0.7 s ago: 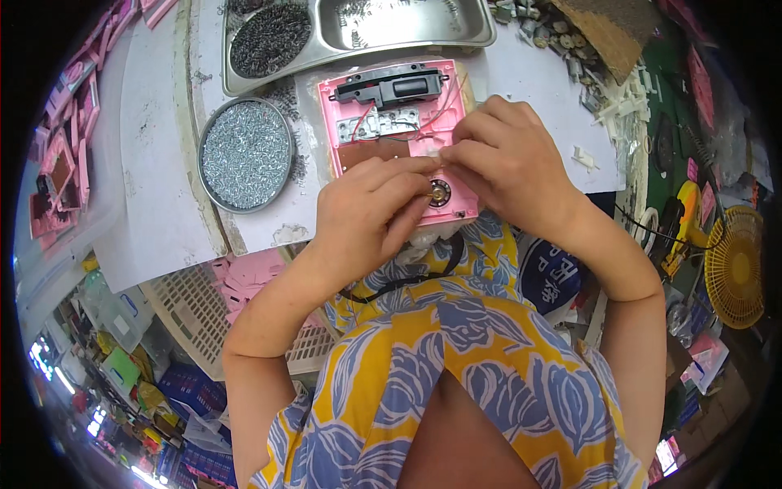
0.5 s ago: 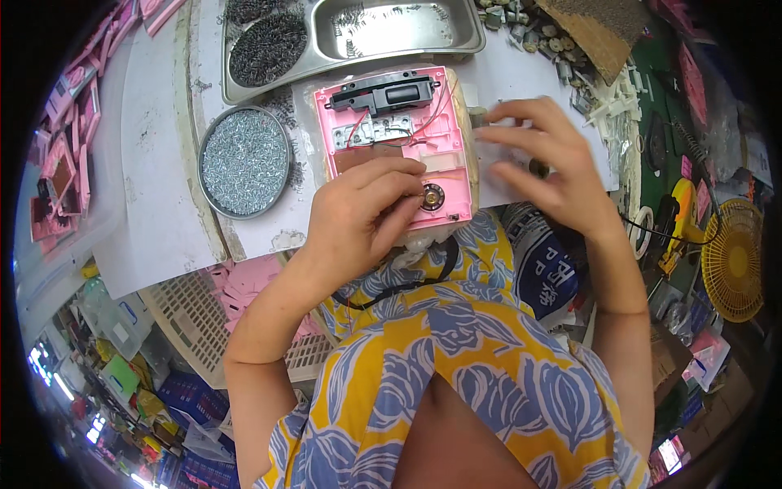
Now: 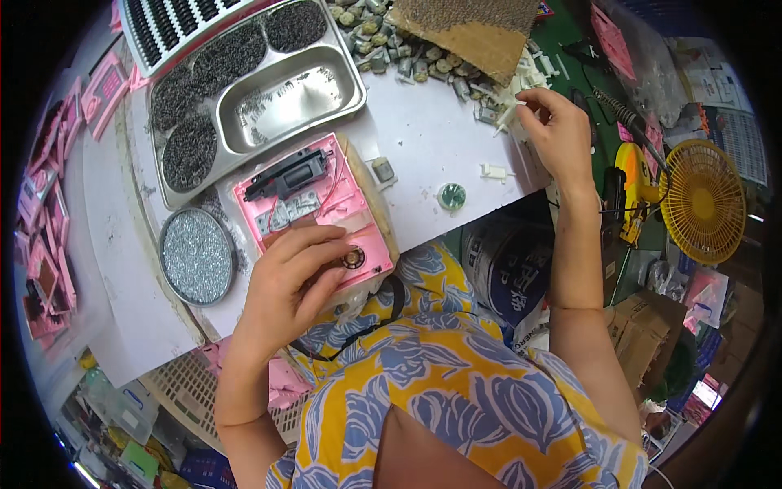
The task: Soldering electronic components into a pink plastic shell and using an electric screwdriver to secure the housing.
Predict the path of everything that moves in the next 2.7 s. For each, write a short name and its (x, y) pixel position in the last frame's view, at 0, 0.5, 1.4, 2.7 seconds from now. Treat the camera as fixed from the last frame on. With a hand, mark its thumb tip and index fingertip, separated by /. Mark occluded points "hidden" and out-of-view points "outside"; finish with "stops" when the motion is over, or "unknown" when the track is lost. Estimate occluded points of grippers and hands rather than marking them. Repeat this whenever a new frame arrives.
small gray metal motor component: (486, 114) (484, 114) (390, 191) (461, 189)
left hand: (335, 271)/(344, 248) (297, 264)/(305, 250) (371, 213)/(370, 193) (365, 160)/(365, 146)
right hand: (521, 108)/(523, 99) (498, 119)/(508, 107) (402, 211)/(398, 168) (472, 204)/(457, 177)

